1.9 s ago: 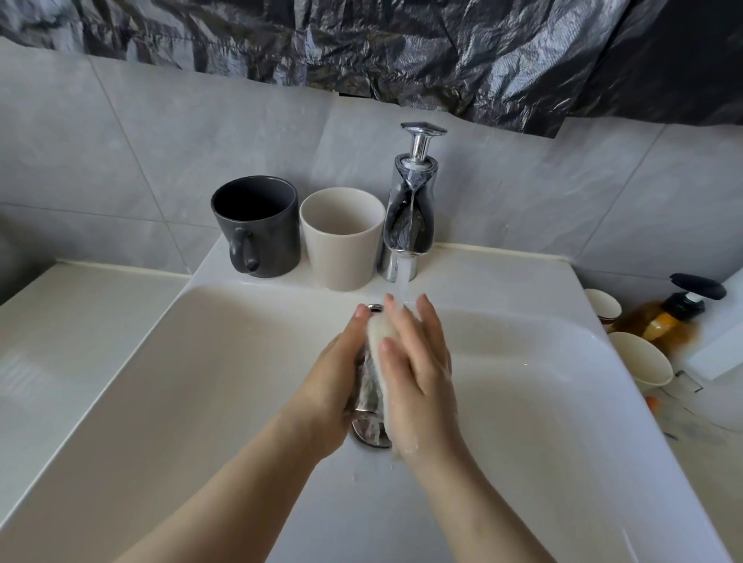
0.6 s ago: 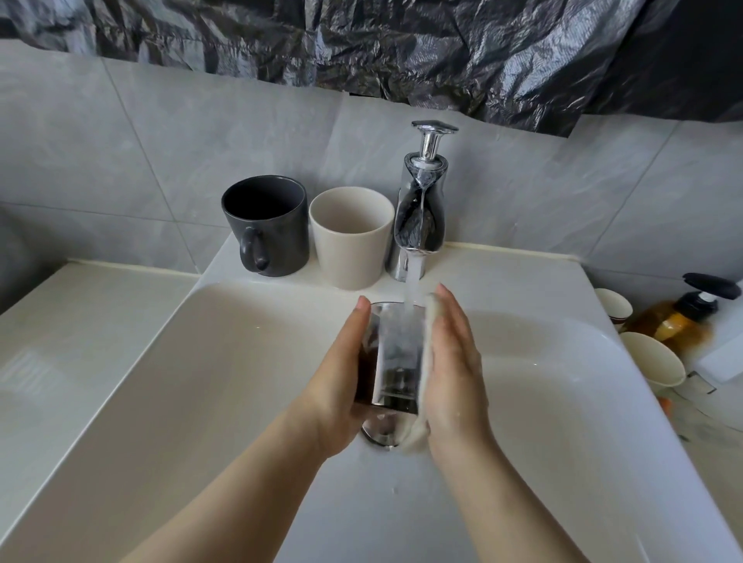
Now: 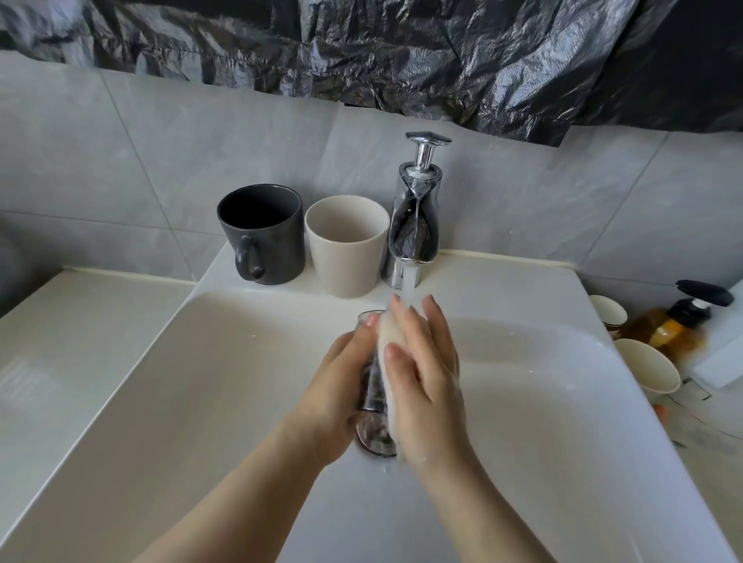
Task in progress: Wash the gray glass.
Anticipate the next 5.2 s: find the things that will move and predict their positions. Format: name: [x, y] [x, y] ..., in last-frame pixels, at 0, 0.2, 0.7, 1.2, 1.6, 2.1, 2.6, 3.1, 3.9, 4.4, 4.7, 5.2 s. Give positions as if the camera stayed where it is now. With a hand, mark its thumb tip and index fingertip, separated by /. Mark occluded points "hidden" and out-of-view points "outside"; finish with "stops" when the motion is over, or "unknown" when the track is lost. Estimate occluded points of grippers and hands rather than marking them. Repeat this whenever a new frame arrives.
smoky gray glass: [374, 366] [389, 364] [374, 366] [381, 360] [392, 363] [404, 365] [417, 386] [358, 334] [401, 380] [387, 361] [366, 369] [377, 350]
white spotted dishcloth: [388, 360] [422, 390] [389, 368] [414, 383] [425, 385] [426, 403] [450, 335] [391, 386] [411, 446] [405, 426] [389, 396] [397, 395]
left hand: [385, 310]/[409, 333] [379, 314]/[420, 337] [375, 311]/[410, 331] [366, 310]/[414, 338] [376, 314]/[414, 339] [411, 355]/[402, 349] [412, 390]/[409, 344] [385, 320]/[364, 330] [410, 395]/[402, 342] [381, 346]/[401, 351] [387, 352]/[370, 344] [377, 327]/[370, 331]
right hand: [383, 341]/[388, 296] [418, 314]/[412, 288] [385, 330]/[382, 302] [400, 315]/[401, 287] [420, 310]/[416, 290] [449, 326]/[430, 327] [460, 316]/[431, 318] [388, 321]/[380, 306] [410, 337]/[386, 351] [420, 320]/[371, 336] [391, 343]/[384, 307] [413, 319]/[397, 299]

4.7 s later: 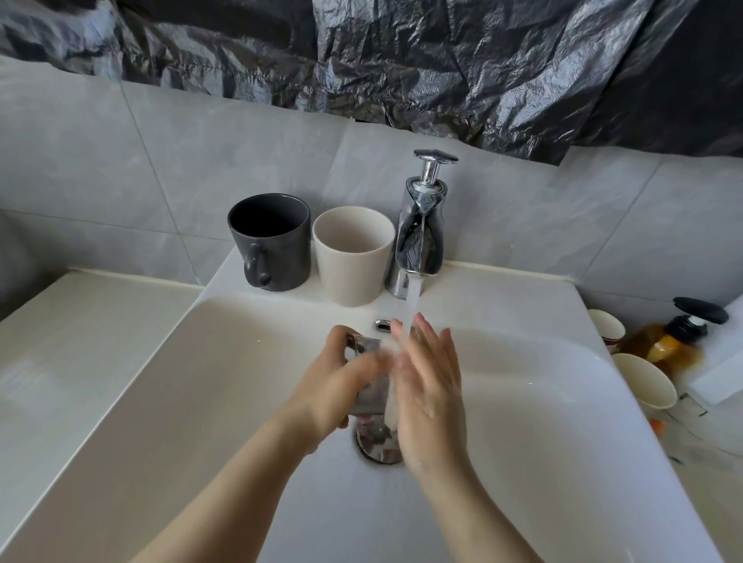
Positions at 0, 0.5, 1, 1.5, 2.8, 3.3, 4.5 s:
smoky gray glass: [369, 377] [380, 358] [400, 394] [380, 350] [378, 370] [373, 359] [388, 360]
white spotted dishcloth: [391, 404] [399, 403] [439, 431] [426, 400] [421, 398] [429, 400] hidden
left hand: [391, 361]/[373, 352] [381, 336]/[373, 339] [404, 399]/[408, 346] [380, 329]/[392, 323] [377, 328]/[370, 344] [364, 320]/[371, 334] [380, 308]/[378, 327]
right hand: [394, 352]/[388, 317] [417, 329]/[401, 309] [426, 351]/[405, 362] [437, 331]/[427, 366] [399, 349]/[427, 337] [418, 386]/[398, 346] [366, 394]/[363, 344]

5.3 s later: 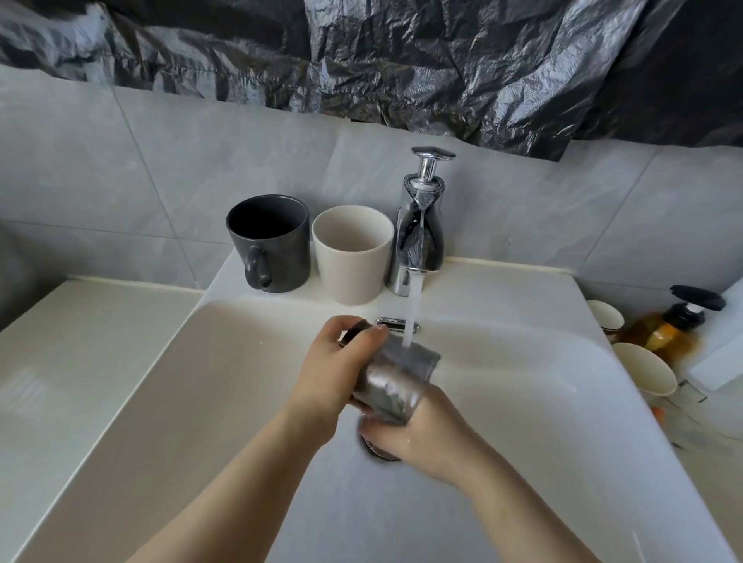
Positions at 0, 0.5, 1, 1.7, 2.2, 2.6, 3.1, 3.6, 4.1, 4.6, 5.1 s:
smoky gray glass: [391, 371] [403, 369] [394, 378] [408, 373] [403, 371] [406, 370] [408, 376] [411, 376] [416, 373] [407, 371] [396, 385]
white spotted dishcloth: hidden hidden hidden [431, 449] [424, 451] [426, 452] [434, 459] [438, 456] [446, 452] [436, 445] [426, 462]
left hand: [391, 328]/[377, 326] [382, 312]/[392, 314] [377, 324]/[389, 335] [394, 342]/[402, 326] [400, 343]/[400, 345] [402, 345]/[400, 319] [412, 372]/[404, 323] [413, 361]/[406, 333] [414, 346]/[408, 335] [410, 338]/[403, 343] [385, 335]/[384, 360]
right hand: [352, 425]/[342, 381] [373, 412]/[362, 382] [377, 422]/[355, 400] [397, 391]/[377, 353] [390, 413]/[368, 388] [396, 408]/[372, 367] [404, 413]/[367, 365] [410, 422]/[376, 360] [414, 424]/[379, 390] [403, 416]/[378, 384] [382, 430]/[355, 385]

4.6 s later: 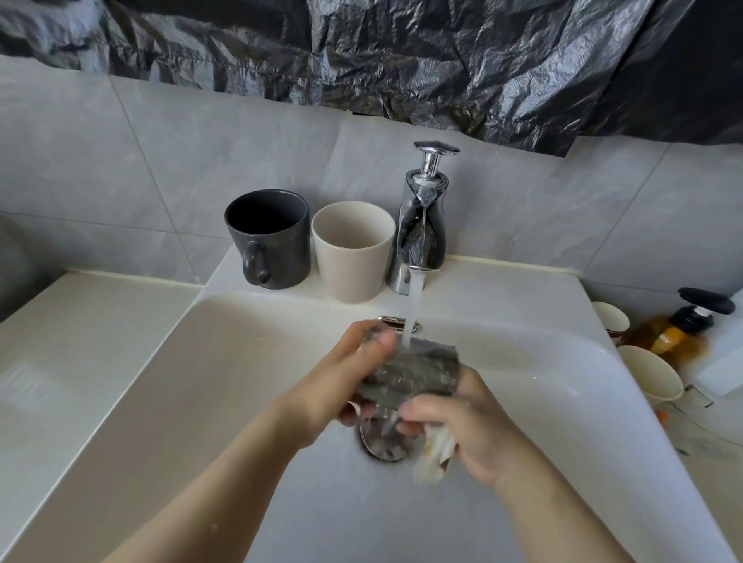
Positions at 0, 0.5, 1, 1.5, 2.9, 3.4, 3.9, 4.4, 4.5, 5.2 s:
smoky gray glass: [406, 371] [395, 385] [403, 375] [426, 377] [411, 385] [408, 387] [370, 423] [352, 460] [353, 461] [393, 434]
white spotted dishcloth: [435, 448] [424, 465] [429, 461] [456, 441] [470, 386] [464, 407] [451, 455] [461, 491] [465, 490] [516, 482]
left hand: [410, 337]/[403, 343] [385, 334]/[383, 359] [392, 338]/[394, 338] [431, 383]/[424, 327] [433, 423]/[410, 341] [427, 421]/[399, 351] [396, 470]/[375, 373] [321, 476]/[376, 398] [313, 462]/[381, 399] [356, 453]/[418, 369]
right hand: [402, 417]/[377, 384] [380, 430]/[354, 384] [387, 408]/[370, 370] [436, 332]/[413, 356] [477, 332]/[472, 349] [464, 358]/[460, 372] [446, 409]/[461, 448] [459, 452]/[483, 494] [461, 450]/[485, 492] [503, 436]/[542, 476]

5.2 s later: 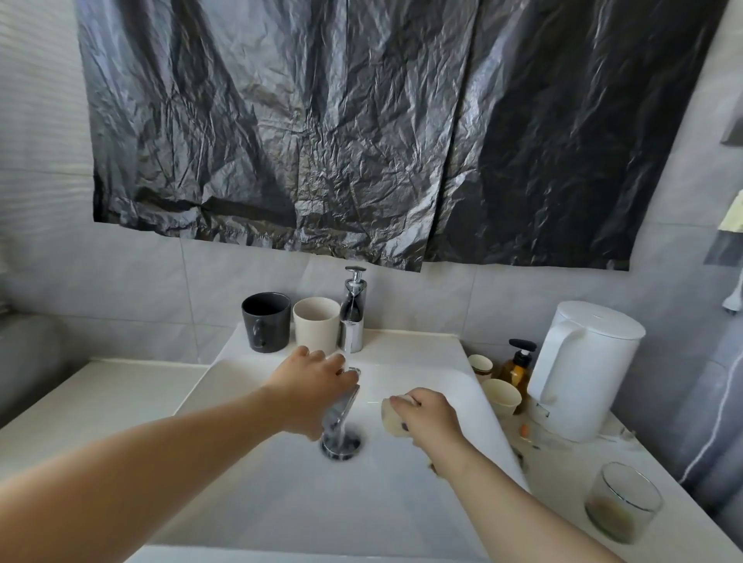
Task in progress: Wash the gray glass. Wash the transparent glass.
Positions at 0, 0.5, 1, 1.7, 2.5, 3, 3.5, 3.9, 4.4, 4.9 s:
smoky gray glass: [338, 404] [390, 379] [397, 340] [390, 331] stops
white spotted dishcloth: [397, 418] [442, 415] [441, 392] [445, 389] [647, 493] [690, 545] [674, 539] [621, 449] [465, 406] [379, 401]
clear iridescent glass: [622, 503] [622, 503] [622, 503] [622, 503] [622, 503] [622, 503] [615, 501] [574, 411] [424, 391] [344, 390]
left hand: [319, 414]/[350, 371] [414, 382]/[383, 356] [422, 339]/[392, 326] [403, 344]/[375, 332] [585, 449]/[583, 451] [646, 516]/[582, 457] [653, 518]/[589, 460] [614, 424]/[554, 379] [453, 392]/[411, 358] [365, 394]/[333, 364]
right hand: [391, 397]/[407, 411] [440, 385]/[443, 400] [426, 376]/[436, 380] [434, 376]/[443, 378] [623, 462]/[637, 473] [667, 512]/[688, 532] [651, 507]/[668, 523] [605, 423]/[609, 429] [450, 384]/[458, 388] [370, 383]/[376, 389]

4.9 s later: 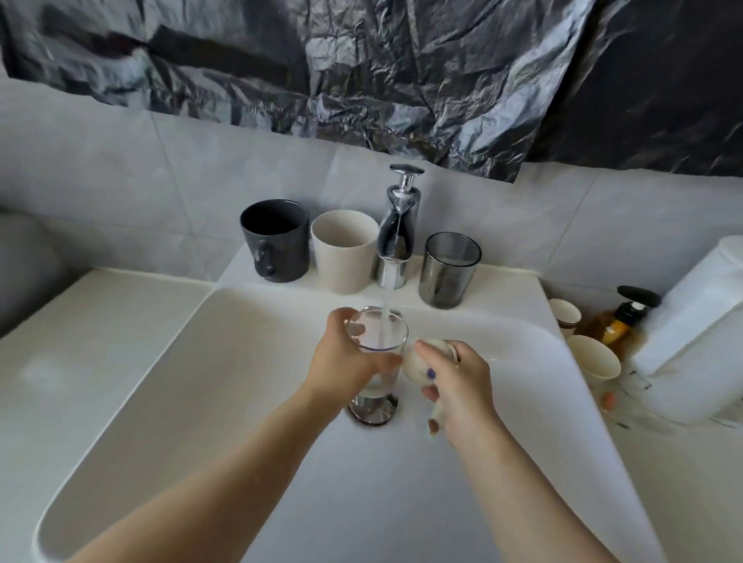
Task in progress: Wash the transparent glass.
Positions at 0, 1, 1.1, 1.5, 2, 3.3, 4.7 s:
white spotted dishcloth: [426, 367] [449, 362] [449, 361] [457, 359] [452, 358] [443, 360] [373, 318]
clear iridescent glass: [377, 346] [387, 365] [388, 368] [380, 364] [379, 357] [384, 360] [374, 359]
left hand: [408, 359]/[364, 309] [387, 330]/[407, 351] [383, 328]/[407, 355] [371, 325]/[407, 365] [393, 331]/[400, 354] [403, 355]/[395, 337] [362, 290]/[374, 324]
right hand: [415, 341]/[422, 351] [445, 324]/[449, 335] [446, 324]/[452, 335] [457, 320]/[461, 330] [451, 319]/[454, 331] [445, 323]/[443, 333] [376, 299]/[371, 305]

